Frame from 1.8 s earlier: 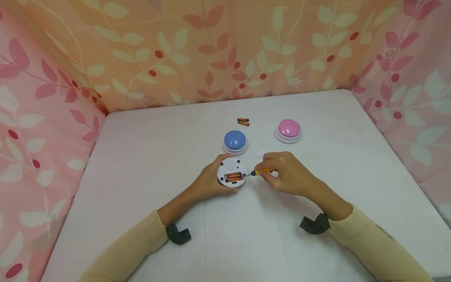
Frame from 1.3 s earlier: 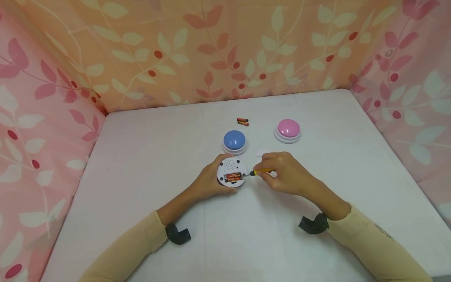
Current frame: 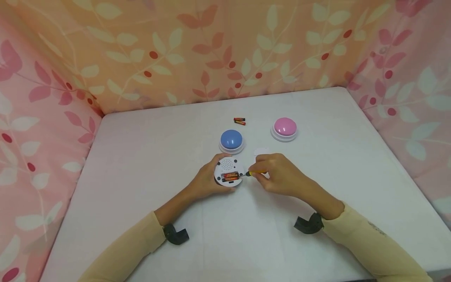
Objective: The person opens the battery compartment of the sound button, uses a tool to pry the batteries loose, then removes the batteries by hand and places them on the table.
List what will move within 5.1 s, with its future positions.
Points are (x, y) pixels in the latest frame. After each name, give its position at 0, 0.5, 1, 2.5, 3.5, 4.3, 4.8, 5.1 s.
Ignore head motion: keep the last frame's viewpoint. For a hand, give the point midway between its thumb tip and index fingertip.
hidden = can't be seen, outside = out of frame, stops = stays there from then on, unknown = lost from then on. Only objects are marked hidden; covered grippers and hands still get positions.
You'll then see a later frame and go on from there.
yellow-handled screwdriver: (256, 174) (259, 166) stops
right hand: (250, 176) (255, 168) (258, 165) stops

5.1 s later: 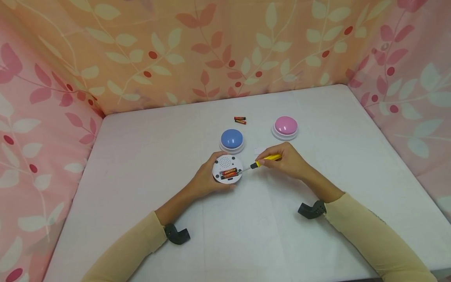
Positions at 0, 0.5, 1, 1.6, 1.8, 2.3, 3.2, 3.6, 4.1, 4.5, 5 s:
yellow-handled screwdriver: (261, 162) (261, 162) (258, 165) (261, 161) (266, 157) (283, 157) (300, 166) (299, 171) stops
right hand: (258, 162) (258, 162) (254, 165) (258, 161) (262, 157) (280, 154) (304, 165) (296, 156) (254, 163) (236, 170) (234, 171)

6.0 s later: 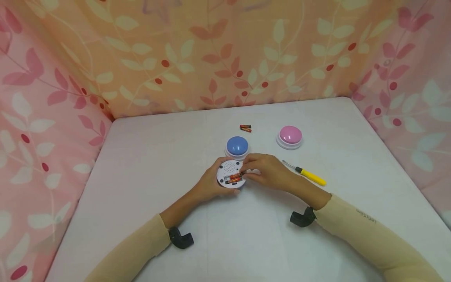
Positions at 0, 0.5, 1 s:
orange and black battery: (237, 175) (245, 152) (247, 124)
right hand: (241, 177) (249, 153) (251, 123)

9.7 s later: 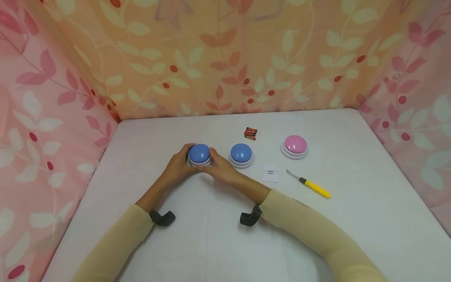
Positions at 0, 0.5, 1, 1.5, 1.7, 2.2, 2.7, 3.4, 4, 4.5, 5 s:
pink sound button with white base: (295, 146) (295, 146) (295, 146) (295, 146) (295, 146) (295, 146) (298, 145) (300, 146) (299, 136) (288, 143) (276, 148)
left hand: (197, 156) (199, 154) (228, 147) (266, 148) (278, 148) (291, 145) (292, 145) (294, 146) (291, 138) (281, 143) (271, 150)
right hand: (204, 157) (207, 153) (234, 144) (275, 135) (286, 133) (298, 138) (298, 146) (297, 145) (296, 134) (287, 136) (279, 143)

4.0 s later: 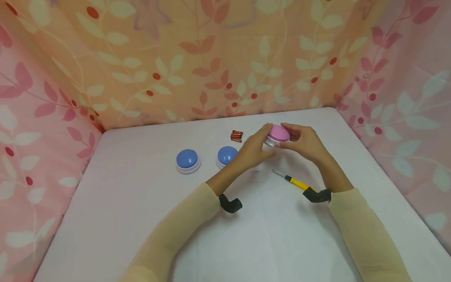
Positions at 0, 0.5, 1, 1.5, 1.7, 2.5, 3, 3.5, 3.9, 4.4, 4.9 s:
pink sound button with white base: (278, 135) (267, 141) (255, 147) (247, 157) (246, 164) (238, 175) (237, 178) (237, 180) (235, 183) stops
left hand: (273, 138) (264, 142) (254, 150) (244, 157) (244, 164) (237, 176) (235, 181) (233, 181) (234, 185) (235, 187) (236, 189)
right hand: (278, 134) (269, 136) (262, 143) (251, 145) (248, 151) (246, 162) (242, 179) (240, 183) (239, 187) (235, 191) (235, 194)

